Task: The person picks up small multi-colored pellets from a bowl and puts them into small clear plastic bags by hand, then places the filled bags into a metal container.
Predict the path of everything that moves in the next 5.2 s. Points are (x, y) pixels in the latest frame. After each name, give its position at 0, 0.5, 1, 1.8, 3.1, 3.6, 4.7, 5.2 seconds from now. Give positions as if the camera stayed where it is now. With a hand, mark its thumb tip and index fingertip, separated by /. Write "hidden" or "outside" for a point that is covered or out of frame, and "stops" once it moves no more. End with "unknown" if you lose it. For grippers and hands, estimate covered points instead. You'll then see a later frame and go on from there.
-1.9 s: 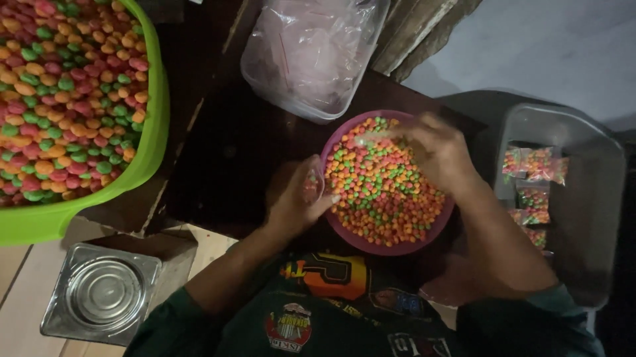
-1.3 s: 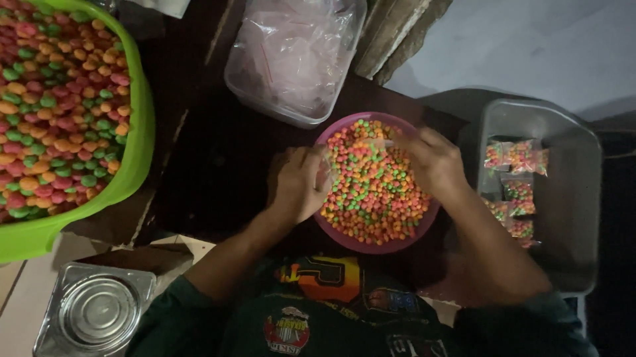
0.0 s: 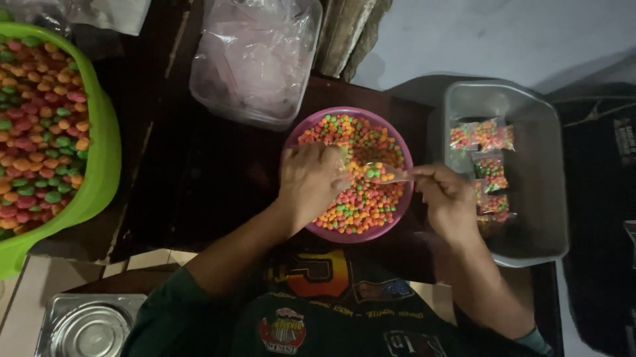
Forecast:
clear plastic spoon: (392, 176) (387, 167) (321, 204) (361, 218) (369, 182) (391, 187) (394, 181) (392, 175)
small clear zip bag: (342, 173) (348, 174) (280, 158) (287, 171) (356, 189) (328, 168) (352, 180) (352, 176)
left hand: (342, 180)/(334, 157) (362, 187)/(352, 153) (308, 165)/(282, 138) (304, 169)/(285, 161) (362, 192)/(358, 173) (348, 180)/(331, 142) (361, 185)/(356, 157) (365, 185)/(361, 158)
right hand: (424, 177)/(410, 171) (432, 181)/(419, 171) (347, 209)/(328, 204) (372, 216)/(364, 210) (384, 190)/(366, 184) (412, 194)/(400, 191) (421, 182)/(407, 176) (422, 185)/(411, 182)

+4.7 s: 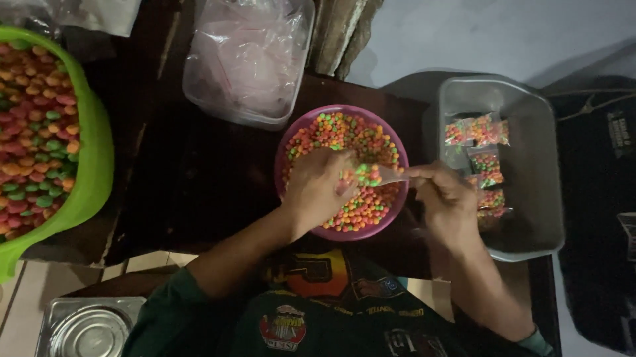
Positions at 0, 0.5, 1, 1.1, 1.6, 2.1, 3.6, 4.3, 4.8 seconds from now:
clear plastic spoon: (388, 177) (385, 171) hidden hidden hidden hidden hidden hidden (373, 194)
small clear zip bag: (347, 177) (347, 173) (346, 171) (354, 179) (360, 185) (360, 191) (362, 199) (372, 203) (493, 167)
left hand: (356, 182)/(350, 154) (360, 182)/(355, 154) (356, 183)/(363, 155) (362, 200)/(368, 165) (371, 211)/(369, 171) (358, 178)/(367, 182) (348, 183)/(352, 182) (356, 193)/(349, 167) (308, 175)/(307, 163)
right hand: (415, 177)/(401, 172) (416, 181)/(405, 178) (380, 192)/(383, 173) (375, 194)/(378, 166) (384, 173)/(381, 170) (367, 185)/(368, 175) (376, 189)/(377, 189) (392, 193)/(393, 198) (515, 173)/(518, 173)

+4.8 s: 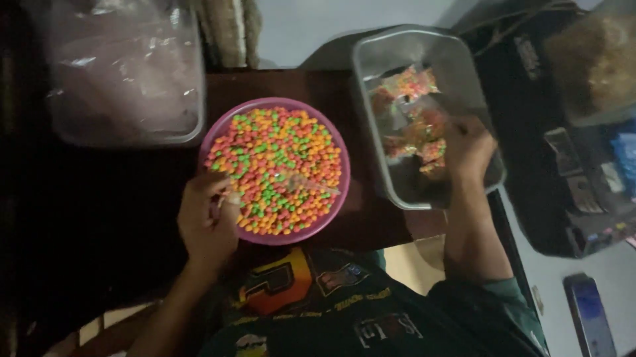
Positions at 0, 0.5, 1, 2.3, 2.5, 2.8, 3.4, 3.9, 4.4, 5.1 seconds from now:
small clear zip bag: (427, 123) (415, 127) stops
small clear zip bag: hidden hidden hidden (216, 134) (267, 175) (290, 181) (283, 199) (283, 208) (286, 202) hidden
left hand: (233, 194)/(228, 182) (220, 74)/(217, 68) (115, 43)/(101, 23) (204, 125)/(202, 112) (233, 164)/(244, 153) (274, 203)/(274, 181) (285, 191)/(276, 202) (275, 195)/(262, 221) (268, 194)/(270, 206) (298, 208)/(299, 185)
right hand: (449, 124)/(452, 122) (272, 231)/(250, 198) (170, 352)/(118, 292) (261, 237)/(233, 220) (305, 161)/(285, 151) (301, 177)/(301, 159) (284, 201)/(293, 207) (292, 205)/(288, 187) (292, 202)/(291, 205) (293, 247)/(287, 225)

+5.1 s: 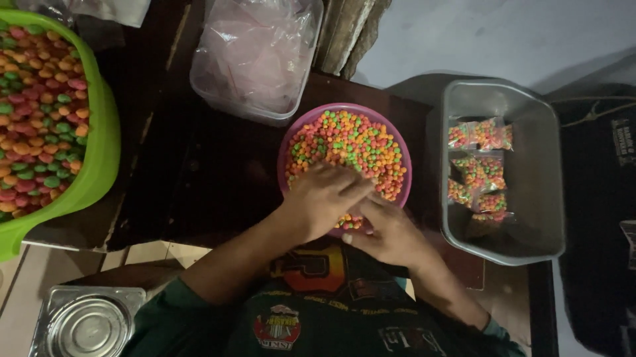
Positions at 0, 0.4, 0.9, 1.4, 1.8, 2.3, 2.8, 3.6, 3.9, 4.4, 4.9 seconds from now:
clear plastic spoon: hidden hidden hidden (371, 185) (375, 171) (377, 167) (370, 173) (398, 163) (412, 171) (378, 180) (380, 179)
small clear zip bag: hidden hidden (346, 187) (291, 171) (297, 173) (304, 176) (318, 171) (338, 169) (302, 165) (320, 171) (344, 177)
left hand: (364, 200)/(375, 179) (364, 215)/(385, 189) (359, 201)/(353, 164) (317, 180)/(298, 163) (323, 190)/(299, 155) (325, 182)/(304, 156) (324, 182)/(312, 156) (350, 175)/(345, 156) (326, 179)/(305, 147) (327, 177)/(316, 159) (345, 190)/(338, 164)
right hand: (346, 234)/(347, 212) (344, 241)/(342, 225) (377, 212)/(375, 192) (379, 194)/(379, 193) (397, 185)/(393, 181) (387, 177)/(373, 169) (382, 178)/(376, 171) (426, 169)/(415, 168) (436, 177)/(426, 172) (395, 185)/(384, 178) (396, 180)/(387, 174)

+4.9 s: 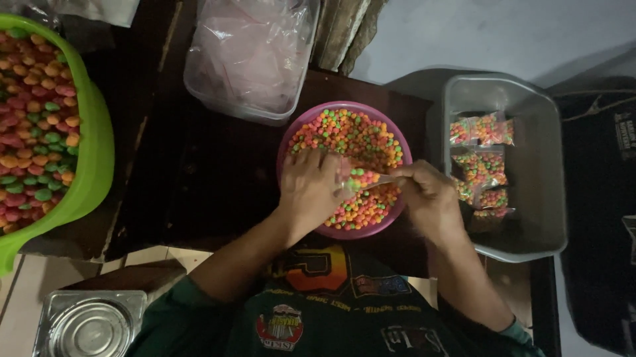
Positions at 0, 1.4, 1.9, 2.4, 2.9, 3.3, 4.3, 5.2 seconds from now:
clear plastic spoon: (380, 179) (378, 175) (363, 181) (371, 174) (375, 175) (384, 177) (365, 180) (367, 182)
small clear zip bag: (343, 177) (325, 171) (346, 184) (306, 168) (321, 170) (345, 177) (321, 170) (357, 190)
left hand: (343, 189)/(336, 164) (320, 179)/(316, 155) (349, 188)/(337, 169) (327, 180)/(305, 150) (321, 179)/(313, 156) (347, 186)/(341, 158) (344, 186)/(327, 151) (354, 196)/(355, 172)
right hand: (395, 179)/(386, 174) (393, 177)/(383, 170) (380, 185)/(366, 180) (380, 186)/(374, 178) (391, 176)/(383, 170) (395, 179)/(386, 174) (370, 185)/(366, 182) (385, 189)/(368, 184)

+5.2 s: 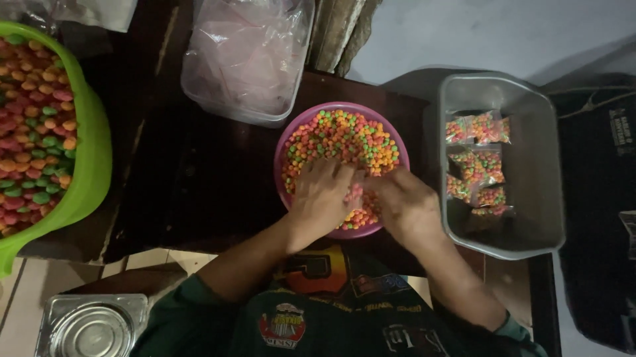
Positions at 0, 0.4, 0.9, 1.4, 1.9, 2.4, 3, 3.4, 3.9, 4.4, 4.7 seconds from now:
clear plastic spoon: (364, 181) (387, 164) (363, 182) (381, 175) (367, 184) (373, 185) hidden hidden hidden hidden hidden
small clear zip bag: (354, 189) (338, 180) (317, 174) (329, 178) (354, 184) (339, 181) (358, 190) (360, 189) (362, 194) (367, 188) (368, 193)
left hand: (351, 196)/(351, 172) (360, 205)/(348, 163) (338, 178)/(325, 152) (344, 187)/(330, 158) (359, 191)/(345, 173) (352, 205)/(357, 166) (367, 210)/(369, 175) (366, 192)/(366, 174) (370, 211)/(367, 194) (373, 206)/(372, 177) (380, 213)/(376, 172)
right hand: (382, 189)/(365, 183) (417, 171)/(401, 169) (366, 189)/(359, 180) (402, 174)/(392, 168) (386, 191)/(368, 185) (386, 197)/(382, 185) (378, 187)/(374, 181) (378, 184)/(373, 182) (383, 187)/(378, 183) (393, 188)/(391, 188) (388, 187)/(391, 186)

